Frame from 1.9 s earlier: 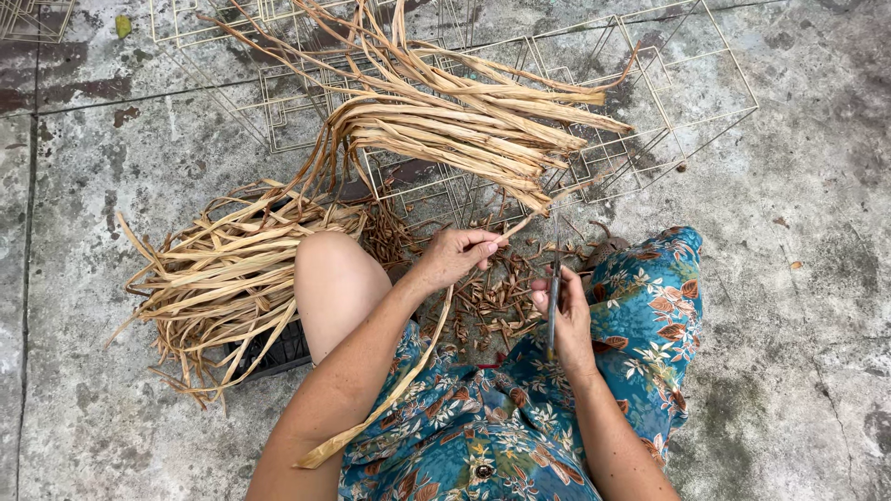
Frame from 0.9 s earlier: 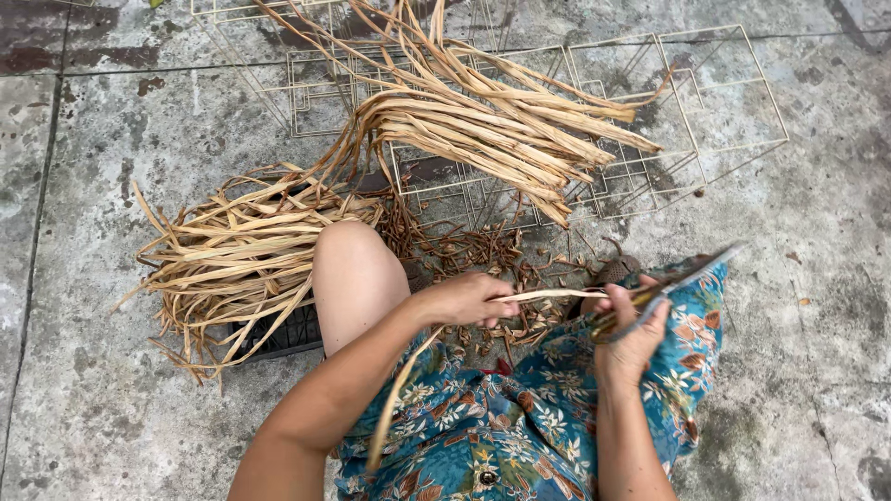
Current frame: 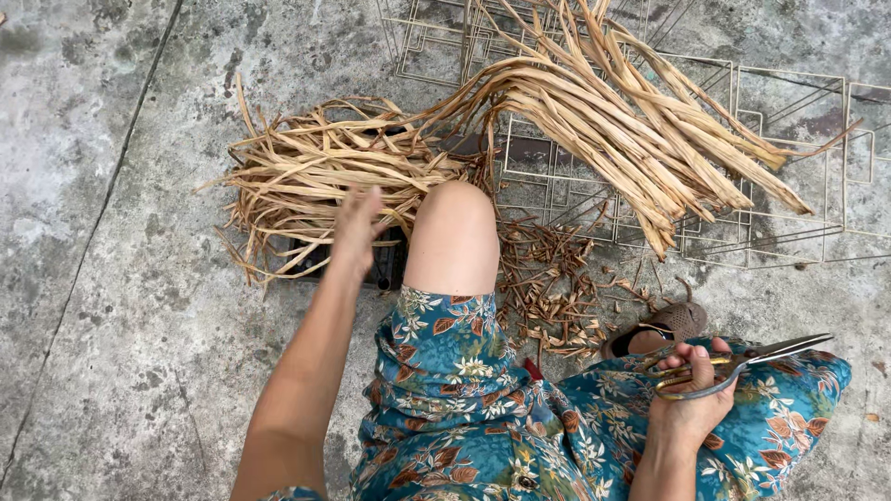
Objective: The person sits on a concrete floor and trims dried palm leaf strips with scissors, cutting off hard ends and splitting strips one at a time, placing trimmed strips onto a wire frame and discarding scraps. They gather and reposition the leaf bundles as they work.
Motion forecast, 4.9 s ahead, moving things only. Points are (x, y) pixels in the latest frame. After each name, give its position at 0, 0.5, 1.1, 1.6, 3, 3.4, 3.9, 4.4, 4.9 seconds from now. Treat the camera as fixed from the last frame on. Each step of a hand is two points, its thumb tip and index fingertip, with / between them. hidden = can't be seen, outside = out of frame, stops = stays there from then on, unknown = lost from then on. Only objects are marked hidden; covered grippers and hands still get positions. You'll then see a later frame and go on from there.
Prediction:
metal scissors: (738, 360) (719, 350) (687, 337) (668, 331) (687, 338) (673, 337) (653, 330) (649, 326) (668, 341)
pair of dried leaf strips: hidden hidden hidden hidden (547, 238) (515, 216) (571, 214) (533, 253) (614, 342)
left hand: (377, 189)/(351, 185) (417, 291)/(408, 291) (583, 186)/(587, 171) (631, 207)/(641, 199) (649, 279)/(638, 276) (558, 237)/(565, 229) (571, 224)/(554, 229) (522, 257)/(512, 259) (585, 340)/(608, 334)
right hand: (700, 348)/(717, 342) (684, 343)/(700, 334) (652, 334)/(664, 322) (640, 330)/(648, 319) (661, 335)/(653, 324) (664, 330)/(642, 321) (643, 328)/(624, 321) (632, 323)/(619, 318) (620, 336)/(641, 327)

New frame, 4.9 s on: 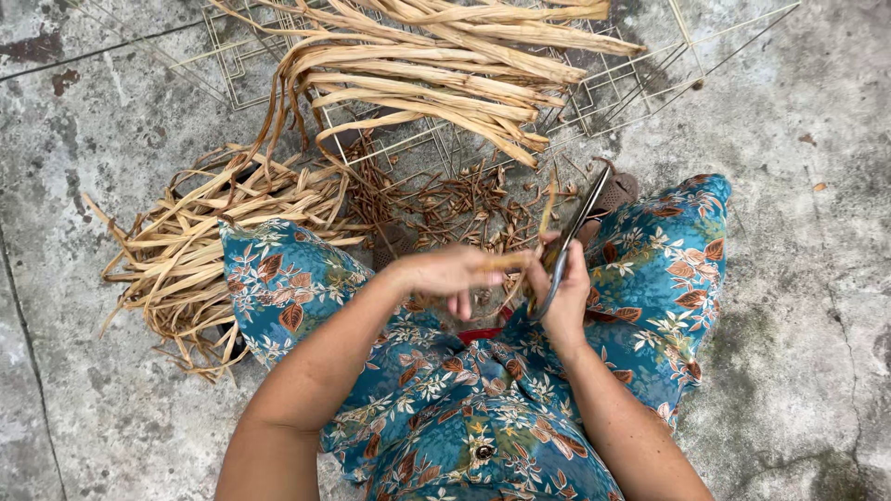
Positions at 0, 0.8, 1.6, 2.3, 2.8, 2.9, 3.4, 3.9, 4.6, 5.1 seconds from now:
metal scissors: (568, 241) (551, 255) (548, 243) (542, 236) (594, 244) (571, 253) (453, 344) (537, 256) (567, 242) (576, 241)
pair of dried leaf strips: (523, 267) (492, 252) (488, 247) (490, 214) (605, 224) (569, 255) (454, 318) (419, 301) (388, 297) (378, 299)
left hand: (495, 281)/(520, 260) (516, 211)/(527, 214) (513, 217)/(520, 227) (503, 183)/(524, 193) (506, 214)/(497, 259) (520, 237)/(518, 282) (496, 209)/(512, 221) (473, 208)/(487, 217) (435, 234)/(451, 250) (415, 236)/(432, 250)
right hand: (526, 259)/(540, 241) (524, 263)/(543, 230) (525, 259)/(530, 249) (501, 270)/(521, 234) (544, 259)/(561, 237) (523, 279)/(536, 254) (464, 361)/(447, 327) (519, 281)/(528, 245) (564, 253)/(542, 233) (569, 255)/(551, 230)

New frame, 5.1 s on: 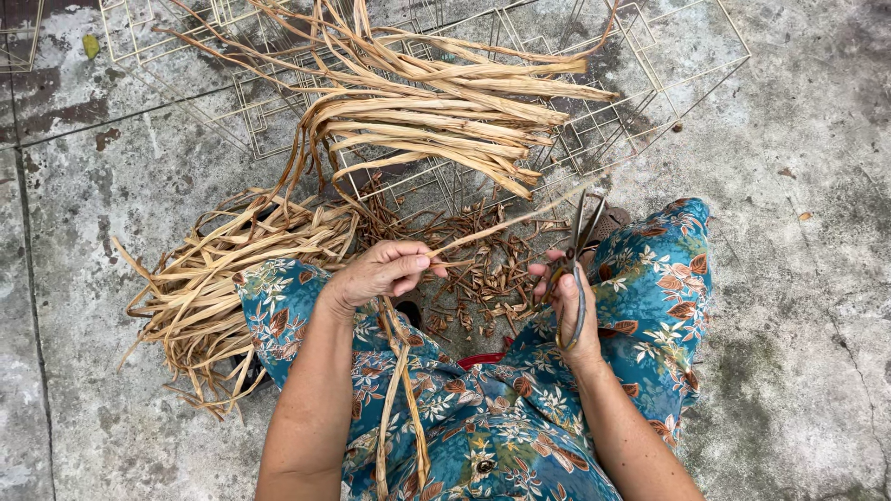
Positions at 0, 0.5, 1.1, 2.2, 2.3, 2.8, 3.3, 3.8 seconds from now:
metal scissors: (574, 262) (596, 261) (630, 245) (616, 238) (614, 236) (585, 251) (587, 247) (564, 250)
pair of dried leaf strips: (393, 317) (395, 319) (458, 325) hidden hidden hidden hidden hidden
long dried leaf strip: hidden hidden hidden hidden hidden (425, 151) (435, 155) (386, 153)
left hand: (427, 258)/(442, 272) (441, 259)/(452, 276) (509, 298)/(516, 307) (166, 268)/(146, 267) (187, 229)/(170, 220) (481, 176)/(486, 168) (497, 169)/(498, 159) (437, 124)/(444, 120)
right hand: (567, 273)/(550, 253) (575, 268)/(567, 259) (588, 259)/(610, 228) (586, 251)/(595, 231) (585, 252)/(590, 230) (562, 262)/(560, 246) (563, 260)/(561, 245) (544, 264)/(542, 249)

